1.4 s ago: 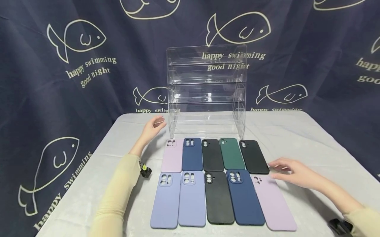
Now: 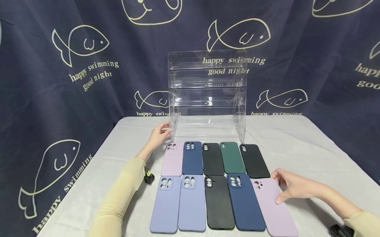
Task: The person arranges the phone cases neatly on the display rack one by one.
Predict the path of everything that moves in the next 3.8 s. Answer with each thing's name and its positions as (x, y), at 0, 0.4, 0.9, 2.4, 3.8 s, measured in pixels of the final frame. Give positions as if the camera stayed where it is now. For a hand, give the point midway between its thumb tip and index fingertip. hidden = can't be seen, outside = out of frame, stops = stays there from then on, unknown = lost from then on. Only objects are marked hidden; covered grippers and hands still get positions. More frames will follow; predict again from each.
lilac phone case: (275, 207) (275, 202) (274, 179) (260, 81) (230, 39)
right hand: (280, 192) (281, 180) (285, 161) (278, 66) (245, 24)

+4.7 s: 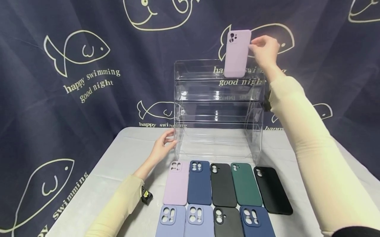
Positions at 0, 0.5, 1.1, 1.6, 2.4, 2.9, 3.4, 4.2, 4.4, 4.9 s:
right hand: (254, 42) (249, 48) (254, 45) (252, 47) (255, 47) (257, 46) (259, 49) (266, 82) (265, 92) (267, 122)

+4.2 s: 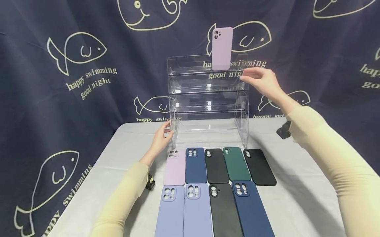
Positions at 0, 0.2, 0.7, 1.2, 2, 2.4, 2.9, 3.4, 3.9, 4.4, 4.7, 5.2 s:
lilac phone case: (222, 49) (222, 49) (222, 49) (222, 49) (222, 81) (215, 171) (215, 171) (215, 171) (215, 171) (211, 162) (213, 138) (230, 84)
right hand: (247, 73) (247, 82) (249, 107) (250, 140) (231, 79) (223, 95) (216, 125) (217, 152) (224, 167) (223, 158) (226, 136) (241, 86)

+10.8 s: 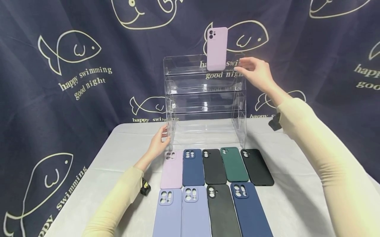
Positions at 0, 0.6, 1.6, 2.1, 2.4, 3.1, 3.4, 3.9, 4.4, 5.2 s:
dark blue phone case: (251, 213) (251, 213) (251, 213) (251, 213) (251, 213) (250, 209) (250, 207) (250, 207) (255, 178) (237, 103)
right hand: (242, 63) (246, 97) (255, 172) (261, 190) (262, 190) (262, 198) (258, 194) (259, 197) (266, 169) (252, 96)

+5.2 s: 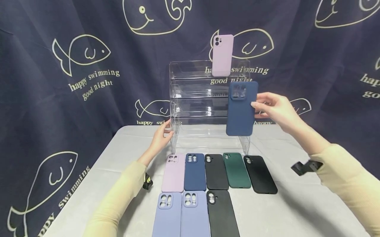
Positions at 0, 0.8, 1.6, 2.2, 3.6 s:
dark blue phone case: (242, 109) (209, 62) (194, 51) (193, 55) hidden
right hand: (256, 102) (223, 54) (206, 45) (205, 51) unknown

